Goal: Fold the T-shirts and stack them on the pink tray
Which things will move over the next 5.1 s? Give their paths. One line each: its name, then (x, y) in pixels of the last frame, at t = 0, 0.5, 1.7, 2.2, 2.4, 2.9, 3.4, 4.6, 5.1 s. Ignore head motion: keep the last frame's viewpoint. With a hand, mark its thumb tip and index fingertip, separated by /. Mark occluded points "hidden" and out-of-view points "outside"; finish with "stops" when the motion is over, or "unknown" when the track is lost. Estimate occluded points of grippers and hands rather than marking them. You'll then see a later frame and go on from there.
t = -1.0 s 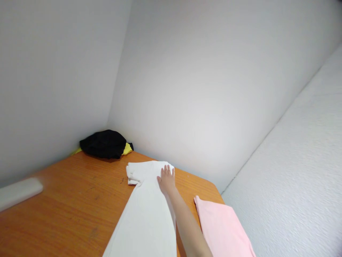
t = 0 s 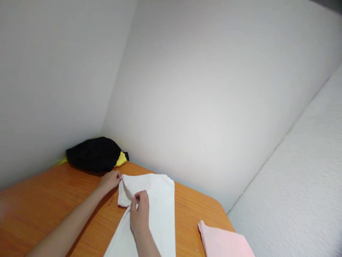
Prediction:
white T-shirt: (153, 216) (153, 223) (146, 223) (147, 221) (146, 222) (145, 225) (143, 227) (140, 250) outside
right hand: (136, 201)/(134, 201) (129, 208)/(124, 203) (130, 209)/(145, 188) (132, 206)/(139, 191) (119, 226)/(132, 205) (148, 187)/(150, 180) (153, 195)/(158, 188) (155, 231)/(164, 212) (155, 233)/(164, 213)

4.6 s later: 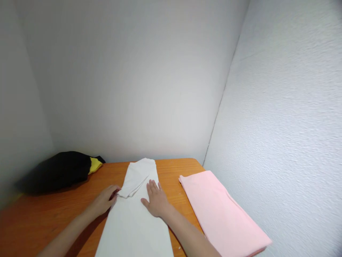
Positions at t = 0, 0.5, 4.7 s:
white T-shirt: (135, 218) (135, 244) (134, 250)
left hand: (118, 196)/(121, 194) (131, 204)/(137, 192) (93, 222)/(95, 221)
right hand: (142, 200)/(148, 185) (141, 201)/(147, 186) (174, 211)/(173, 216)

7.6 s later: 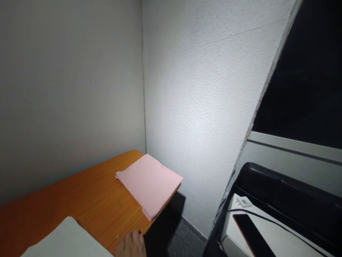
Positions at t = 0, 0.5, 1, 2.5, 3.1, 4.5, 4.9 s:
white T-shirt: hidden hidden (144, 178) (152, 182) (152, 184) (150, 188) (150, 188)

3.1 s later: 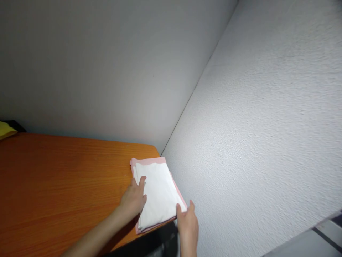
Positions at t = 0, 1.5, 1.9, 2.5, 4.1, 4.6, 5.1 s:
black printed T-shirt: hidden outside outside outside (23, 199) (58, 203) (58, 203)
left hand: (144, 193)/(146, 179) outside outside outside outside (20, 183)/(28, 166) unknown

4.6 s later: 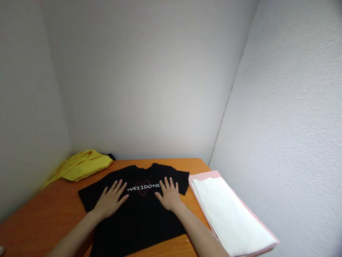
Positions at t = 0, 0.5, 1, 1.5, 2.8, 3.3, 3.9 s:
right hand: (156, 193)/(161, 182) (157, 195)/(161, 183) (160, 216)/(164, 198) unknown

